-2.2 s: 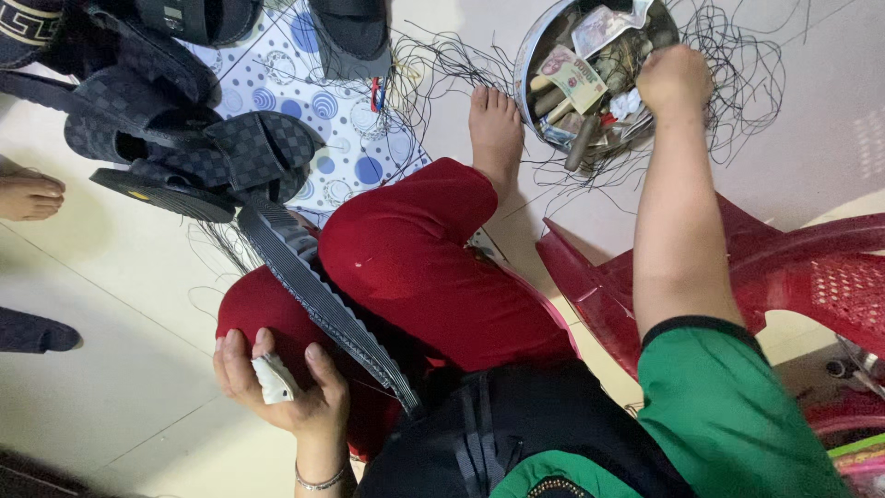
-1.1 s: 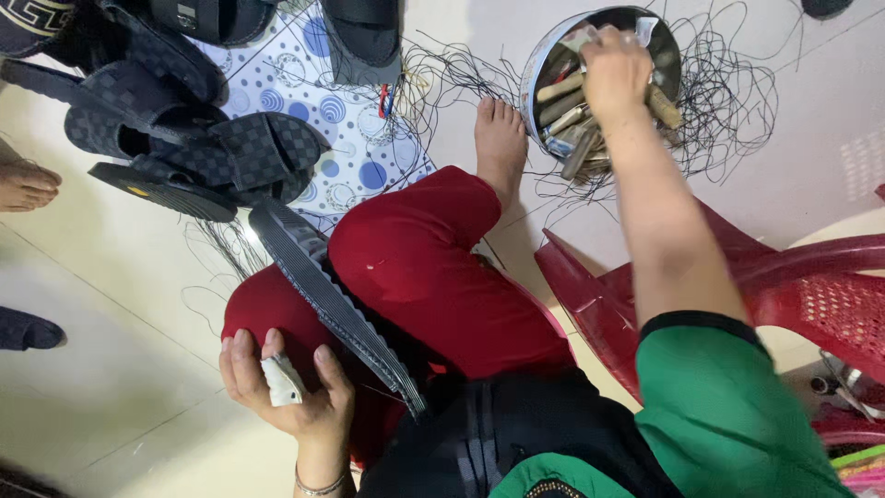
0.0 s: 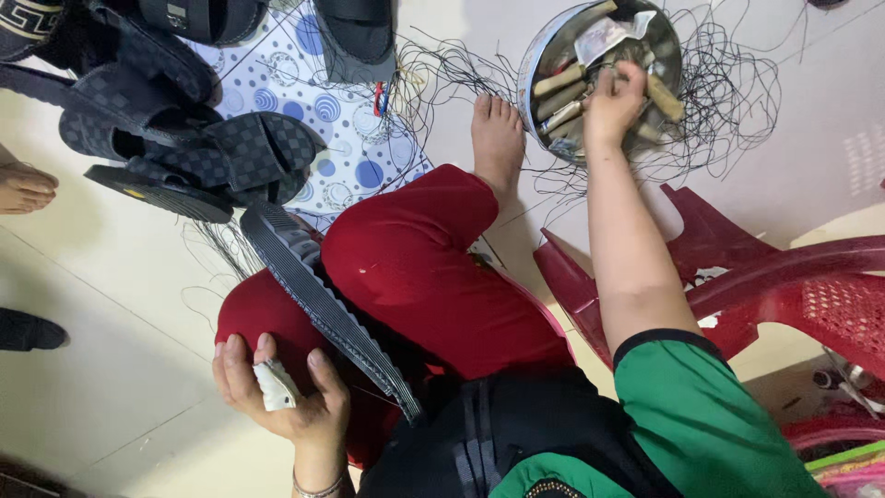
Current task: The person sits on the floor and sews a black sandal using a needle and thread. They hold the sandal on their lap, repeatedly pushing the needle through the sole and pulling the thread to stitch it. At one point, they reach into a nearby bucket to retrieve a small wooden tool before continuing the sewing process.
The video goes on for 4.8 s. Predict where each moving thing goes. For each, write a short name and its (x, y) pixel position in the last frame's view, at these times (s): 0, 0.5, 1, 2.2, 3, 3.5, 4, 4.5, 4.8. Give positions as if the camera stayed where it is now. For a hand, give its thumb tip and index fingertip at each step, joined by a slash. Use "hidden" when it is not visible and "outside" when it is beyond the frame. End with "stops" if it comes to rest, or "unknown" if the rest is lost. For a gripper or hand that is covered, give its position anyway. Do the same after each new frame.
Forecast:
greenish banknote: (597, 70) (611, 60) (625, 49) (606, 39) hidden hidden hidden hidden hidden
pale pink banknote: (608, 36) (608, 36) (618, 55) stops
right hand: (605, 72)/(612, 66) (546, 69)/(562, 55) (598, 67)/(598, 80) (561, 72)/(563, 70) (565, 90)/(569, 100) (570, 82)/(568, 90) (598, 112)/(595, 97) (573, 121)/(583, 117) (569, 120)/(582, 117)

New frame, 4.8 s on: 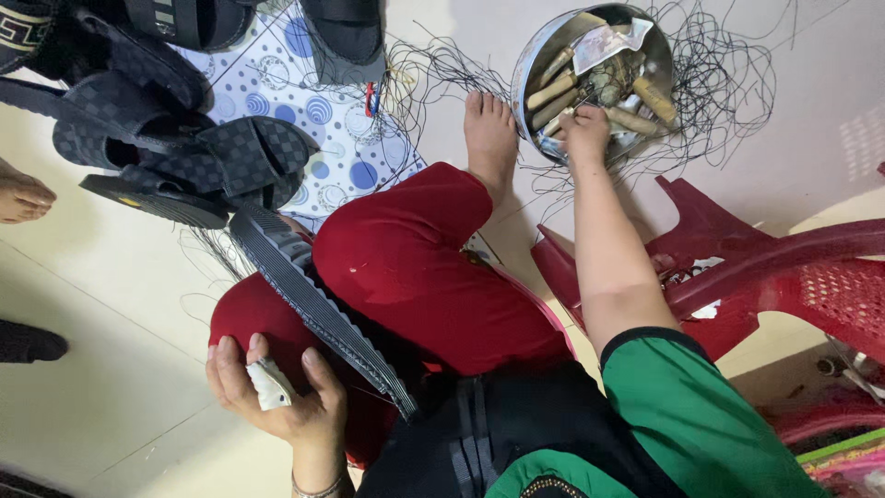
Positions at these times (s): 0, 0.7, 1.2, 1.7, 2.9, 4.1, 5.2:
black checkered sandal with ridged sole: (315, 304) (315, 304) (315, 304) (315, 304) (315, 304) (307, 360) (310, 435)
wooden-handled stitching awl: hidden hidden hidden (576, 134) (576, 134) (457, 385) (432, 492)
left hand: (305, 351)/(256, 339) (306, 350)/(257, 338) (306, 352)/(256, 339) (307, 351)/(257, 339) (307, 357)/(256, 345) (383, 450)/(341, 417) outside/(159, 496)
right hand: (562, 113)/(576, 109) (592, 118)/(588, 114) (610, 136)/(612, 121) (599, 148)/(603, 153) (589, 117)/(583, 127) (447, 409)/(430, 343) (421, 495)/(400, 456)

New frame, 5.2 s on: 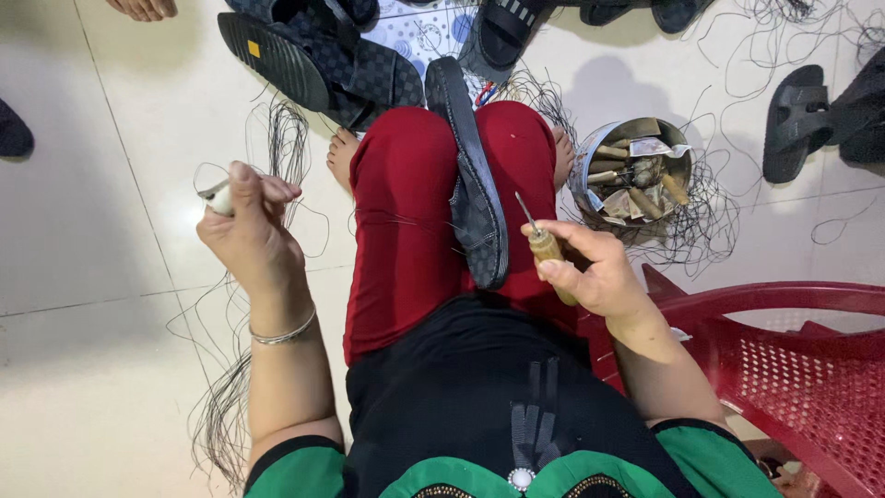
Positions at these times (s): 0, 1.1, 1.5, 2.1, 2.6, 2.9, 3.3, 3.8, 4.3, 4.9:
wooden-handled stitching awl: (549, 257) (559, 245) (552, 250) (560, 241) (518, 245) (524, 245) (520, 243) (525, 236) (530, 230) (551, 237)
strand of black sewing thread: (394, 220) (398, 230) hidden hidden hidden (400, 245) (402, 242) hidden hidden (403, 241)
left hand: (246, 164)/(270, 184) (467, 283)/(463, 282) (474, 223)/(492, 200) (484, 206)/(497, 192) (478, 231)/(468, 218) (505, 280)/(476, 283) (510, 271)/(471, 275) (475, 264)/(474, 265) (464, 256)/(467, 218) (468, 255)/(463, 205)
right hand: (538, 258)/(531, 223) (557, 257)/(529, 231) (557, 269)/(523, 243) (567, 260)/(519, 240) (514, 260)/(522, 246) (519, 257)/(522, 235) (516, 253)/(522, 232) (512, 239)/(515, 235) (525, 232)/(512, 222) (548, 246)/(511, 235)

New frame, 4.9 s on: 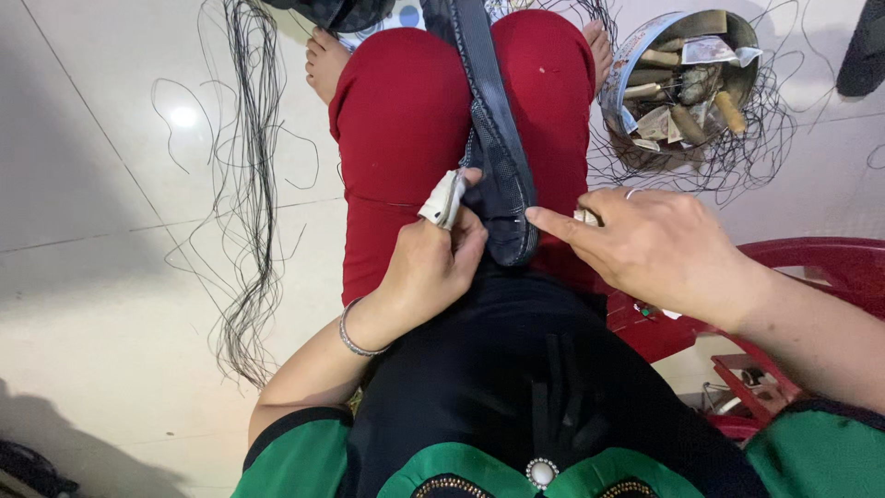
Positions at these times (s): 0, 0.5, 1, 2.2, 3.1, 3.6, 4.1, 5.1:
black checkered sandal with ridged sole: (491, 138) (489, 135) (489, 129) (475, 136) (474, 150) (516, 123) (521, 113) (528, 119)
wooden-handled stitching awl: (584, 219) (561, 227) (680, 218) (860, 232) (523, 245) (591, 216) (597, 198) (612, 265)
strand of black sewing thread: (401, 206) (398, 213) (563, 216) (419, 218) (380, 192) (402, 202) (414, 203) (573, 253)
left hand: (480, 234)/(475, 174) (482, 241)/(479, 177) (474, 222)/(471, 171) (341, 188)/(347, 186) (459, 247)/(449, 225) (550, 261)/(504, 216) (567, 254)/(521, 215) (565, 256)/(518, 216)
right hand: (578, 228)/(533, 215) (572, 238)/(532, 223) (683, 253)/(629, 214) outside/(884, 154) (495, 238)/(490, 223) (546, 217)/(555, 187) (560, 187)/(570, 178) (620, 234)/(610, 270)

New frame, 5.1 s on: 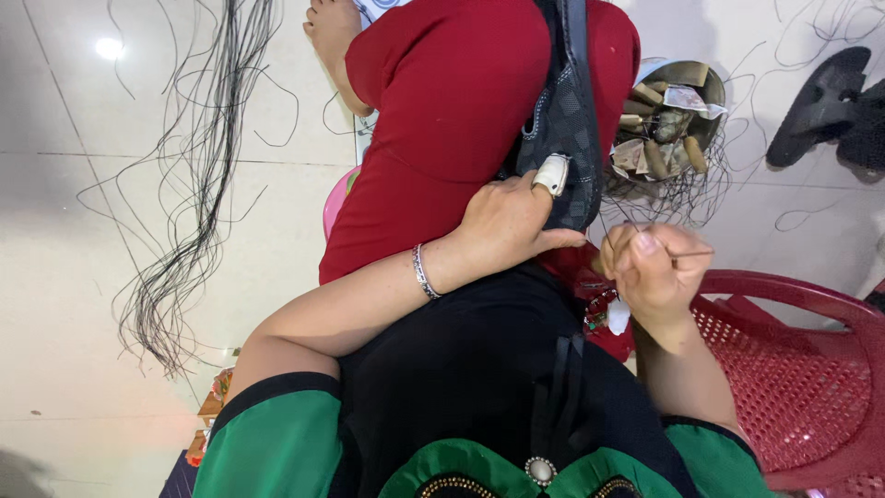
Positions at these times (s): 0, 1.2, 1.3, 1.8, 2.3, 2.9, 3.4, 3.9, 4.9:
black checkered sandal with ridged sole: (567, 108) (564, 110) (564, 108) (562, 103) (560, 102) (549, 96) (545, 97) stops
wooden-handled stitching awl: (629, 259) (623, 246) (631, 244) (636, 216) (633, 192) (639, 185) (630, 178) (622, 173) (601, 182)
strand of black sewing thread: (595, 242) (593, 230) (592, 227) (595, 199) hidden hidden hidden hidden hidden
left hand: (578, 247)/(535, 204) (573, 246)/(528, 207) (571, 248)/(526, 209) (573, 243)/(529, 198) (575, 240)/(533, 199) (578, 235)/(543, 189) (574, 234)/(543, 183) (570, 235)/(545, 176) (564, 238)/(528, 193)
right hand: (645, 229)/(624, 264) (612, 217)/(605, 236) (613, 223)/(608, 242) (601, 198)/(604, 191) (629, 194)/(613, 160) (627, 203)/(602, 175) (630, 206)/(597, 172) (628, 200)/(597, 176) (611, 180)/(586, 179)

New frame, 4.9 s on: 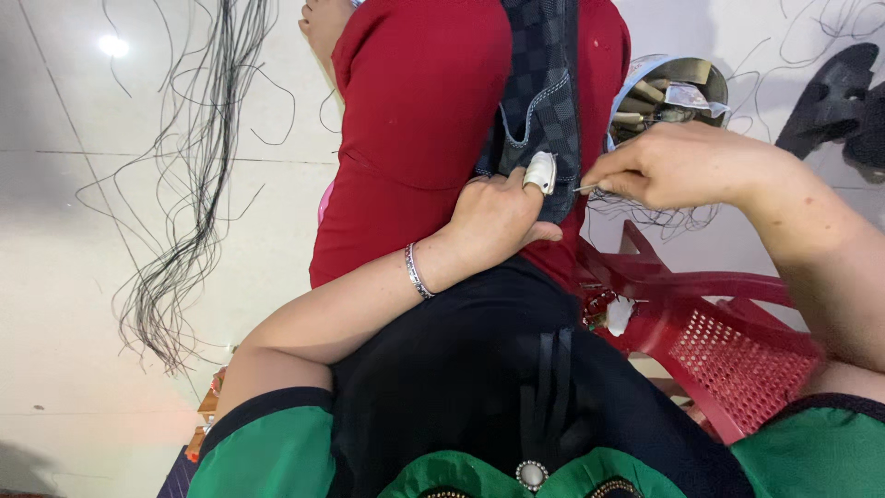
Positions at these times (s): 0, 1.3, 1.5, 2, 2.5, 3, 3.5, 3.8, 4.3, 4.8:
black checkered sandal with ridged sole: (539, 94) (546, 120) (544, 117) (540, 118) (526, 120) (513, 121) (511, 107) (512, 106) (517, 96) (521, 93)
wooden-handled stitching awl: (597, 187) (609, 237) (610, 239) (618, 228) (647, 234) (566, 244) (553, 244) (543, 235) (530, 208) (539, 211)
strand of black sewing thread: hidden (443, 154) (568, 223) (568, 217) (426, 210) (428, 201) (427, 200) hidden hidden hidden
left hand: (560, 242)/(524, 196) (532, 272)/(529, 270) (529, 229)/(526, 197) (532, 206)/(499, 205) (351, 227)/(350, 238) (518, 252)/(466, 242) (483, 251)/(434, 254) (485, 253)/(434, 258) (504, 253)/(453, 257) (462, 213)/(458, 207)
right hand: (607, 185)/(583, 183) (572, 233)/(575, 211) (568, 236)/(579, 240) (580, 220)/(593, 242) (667, 202)/(692, 152) (547, 250)/(552, 215) (529, 242)/(511, 223) (519, 232)/(496, 217) (507, 216)/(499, 198) (516, 213)/(525, 189)

